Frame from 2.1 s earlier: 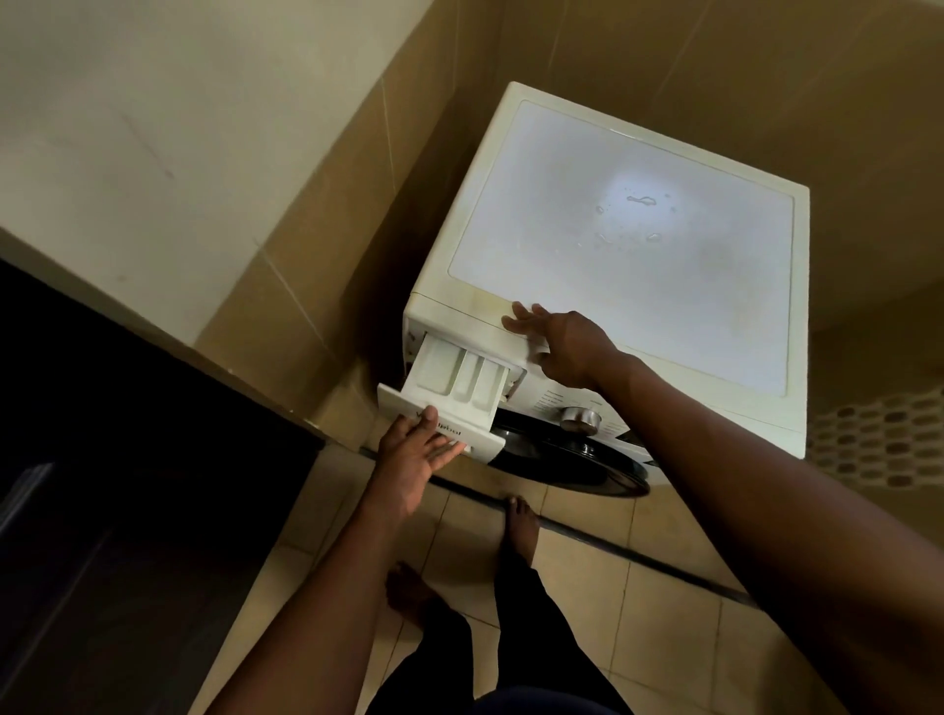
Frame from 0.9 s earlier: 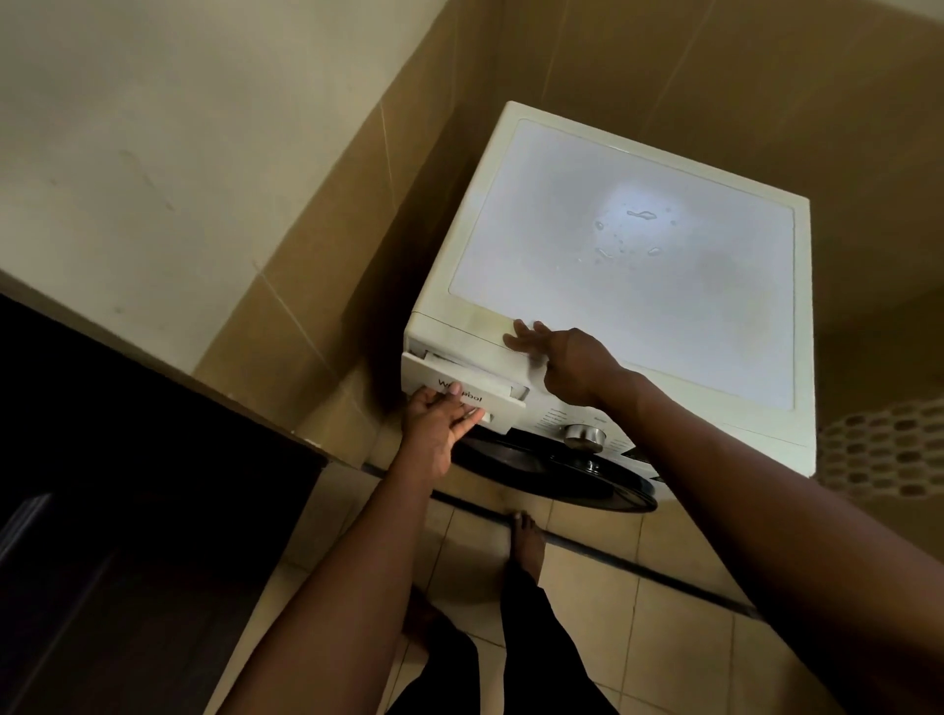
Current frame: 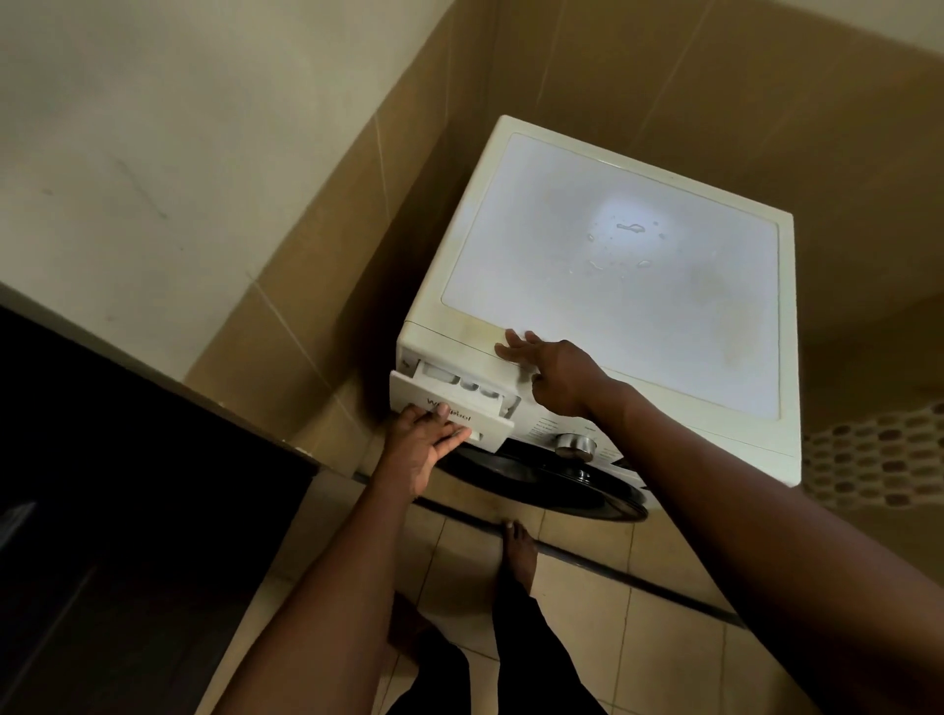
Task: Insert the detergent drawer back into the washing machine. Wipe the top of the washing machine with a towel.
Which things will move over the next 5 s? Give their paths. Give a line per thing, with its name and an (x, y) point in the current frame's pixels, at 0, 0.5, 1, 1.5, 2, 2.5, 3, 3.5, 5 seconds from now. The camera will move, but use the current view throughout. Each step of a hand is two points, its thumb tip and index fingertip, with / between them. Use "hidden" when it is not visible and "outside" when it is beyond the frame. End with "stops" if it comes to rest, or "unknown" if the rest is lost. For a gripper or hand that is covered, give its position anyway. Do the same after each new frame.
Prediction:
white detergent drawer: (454, 402) (439, 445) (443, 437) (461, 388) (461, 391) (479, 400) stops
left hand: (449, 411)/(447, 409) (425, 491)/(418, 486) (429, 477)/(420, 472) (460, 387)/(456, 387) (458, 377)/(446, 399) (510, 411)/(495, 383) (740, 486)/(714, 423) outside outside
right hand: (544, 376)/(498, 345) (540, 382)/(499, 344) (543, 378)/(499, 343) (544, 376)/(500, 342) (541, 386)/(503, 342) (578, 441)/(580, 369) (760, 542)/(791, 483) outside outside

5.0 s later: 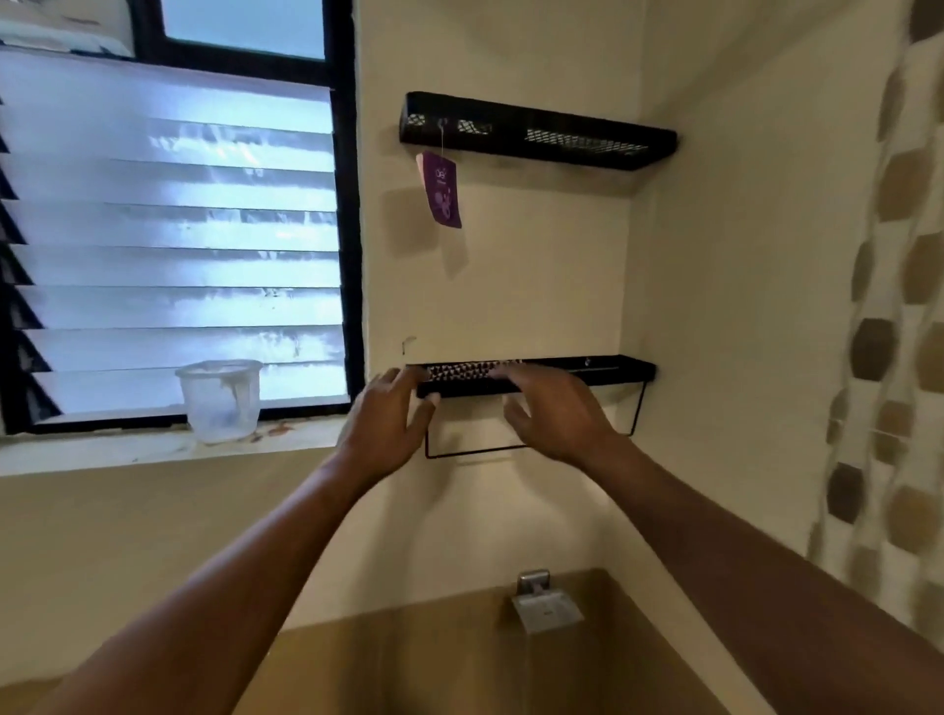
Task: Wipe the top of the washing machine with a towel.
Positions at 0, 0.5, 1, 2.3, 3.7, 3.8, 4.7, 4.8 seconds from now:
red and white checkered towel: (469, 370) (474, 368) (499, 325) hidden hidden hidden hidden hidden
left hand: (434, 397)/(425, 381) (471, 380)/(456, 376) (483, 319)/(481, 320) unknown
right hand: (508, 401)/(496, 372) (500, 350)/(500, 348) (532, 264)/(524, 272) unknown

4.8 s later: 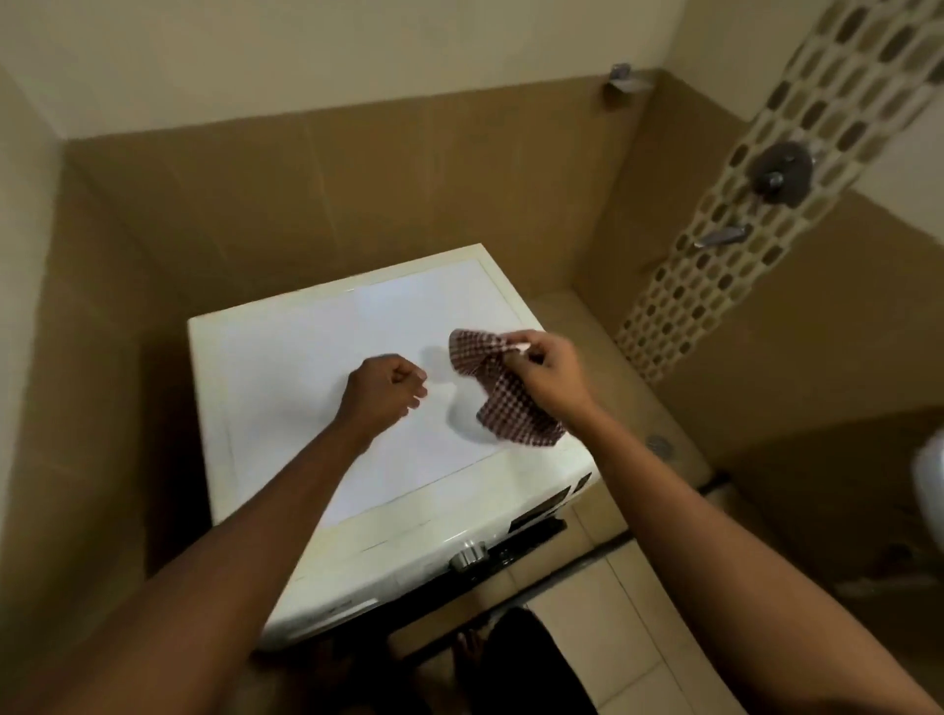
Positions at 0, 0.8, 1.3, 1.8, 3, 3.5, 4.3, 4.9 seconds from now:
red and white checkered towel: (503, 388) (508, 331) (491, 312) (456, 301) (453, 295) (435, 287) (341, 307) (263, 331)
left hand: (413, 382)/(422, 383) (392, 348)/(403, 313) (381, 349)/(398, 304) (379, 346)/(386, 298) (343, 312)/(343, 294) (312, 313)/(321, 297) (213, 341)/(179, 325) (202, 354)/(177, 346)
right hand: (511, 353)/(498, 341) (498, 321)/(502, 302) (470, 301)/(476, 294) (423, 292)/(440, 267) (422, 293)/(436, 269) (401, 278)/(417, 256) (301, 303)/(316, 274) (233, 351)/(210, 330)

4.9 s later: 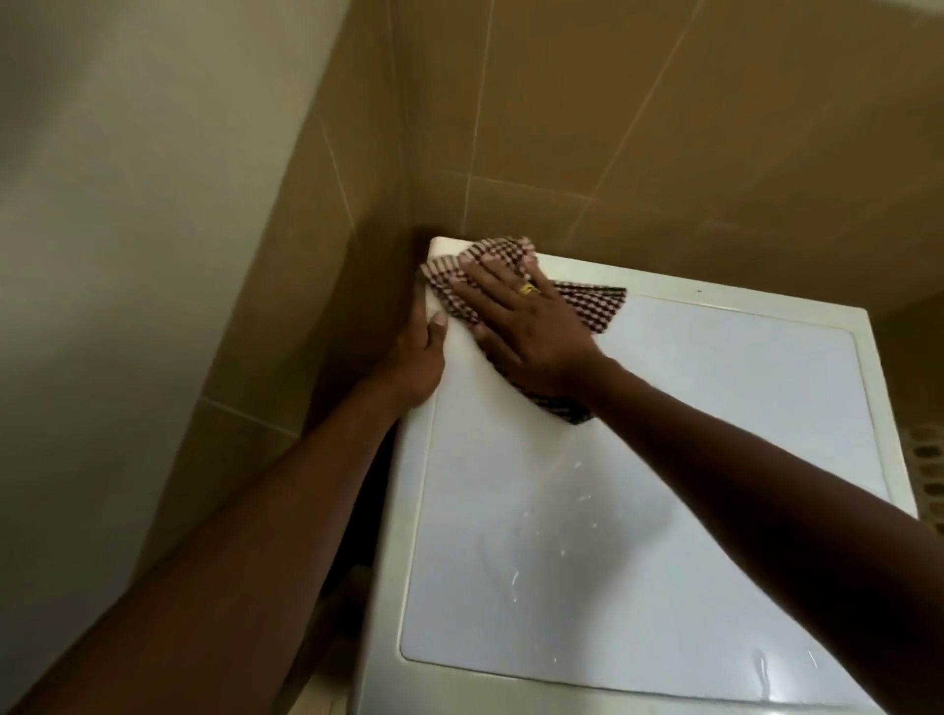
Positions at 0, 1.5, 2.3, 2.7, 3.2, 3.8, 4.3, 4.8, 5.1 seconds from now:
red and white checkered towel: (528, 317) (591, 470) (543, 463) (525, 514) (508, 522) (534, 524) (579, 509) (708, 591) (763, 529)
left hand: (440, 309)/(412, 275) (410, 419)/(397, 385) (410, 415)/(408, 403) (372, 472)/(390, 465) (370, 493)/(384, 475) (428, 480)/(385, 433) (452, 489)/(393, 430) (626, 475)/(606, 399) (716, 481)/(698, 415)
right hand: (479, 326)/(463, 280) (532, 450)/(549, 392) (489, 479)/(470, 420) (472, 535)/(463, 469) (450, 518)/(456, 449) (476, 525)/(486, 456) (529, 513)/(530, 447) (647, 592)/(645, 525) (710, 501)/(728, 446)

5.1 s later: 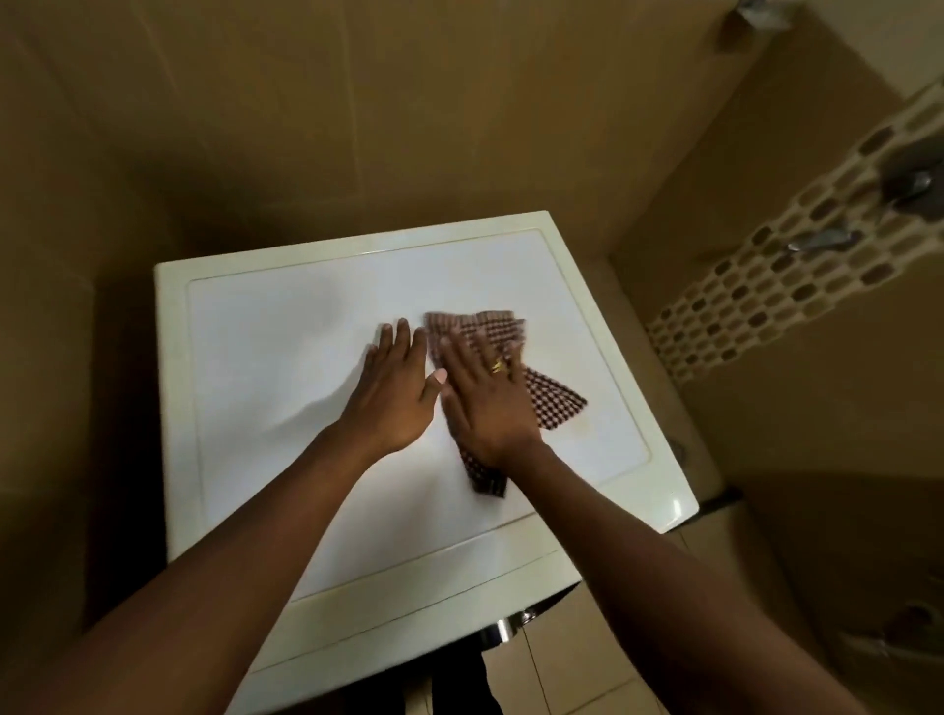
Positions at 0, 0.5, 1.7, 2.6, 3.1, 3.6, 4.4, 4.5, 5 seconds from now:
red and white checkered towel: (494, 389) (559, 394) (598, 427) (569, 542) (513, 532) (446, 531) (267, 582) (274, 517) (284, 627)
left hand: (438, 367)/(418, 325) (474, 375)/(493, 335) (508, 426)/(523, 385) (447, 503)/(473, 469) (262, 540)/(248, 484) (169, 561)/(118, 530) (129, 638)/(153, 599) (123, 642)/(152, 608) (67, 619)/(110, 592)
right hand: (449, 386)/(451, 340) (523, 401)/(517, 353) (555, 441)/(552, 390) (512, 550)/(507, 488) (465, 541)/(453, 483) (393, 533)/(377, 477) (223, 621)/(175, 580) (215, 539)/(192, 486) (240, 691)/(190, 650)

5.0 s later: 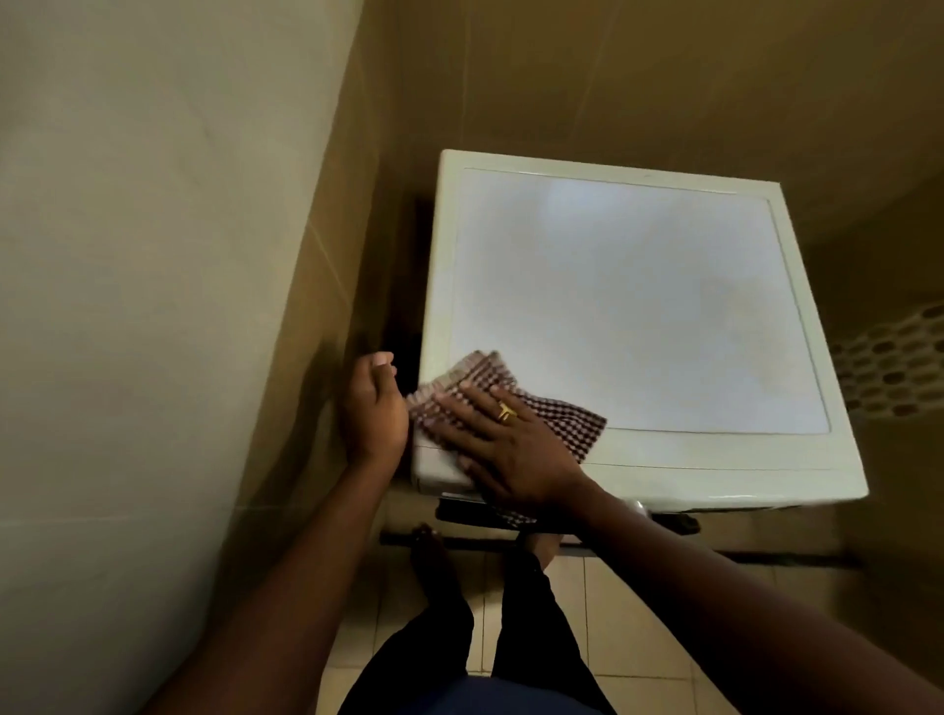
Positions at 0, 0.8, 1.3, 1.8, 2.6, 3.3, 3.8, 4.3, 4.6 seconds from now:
red and white checkered towel: (501, 427) (698, 461) (842, 464) (838, 424) outside outside outside hidden outside
left hand: (378, 361)/(393, 361) (587, 381)/(584, 368) (752, 420)/(739, 400) (800, 390)/(794, 373) outside outside outside unknown
right hand: (463, 457)/(438, 415) (656, 464)/(653, 416) (809, 445)/(825, 412) (835, 395)/(835, 359) outside outside outside unknown

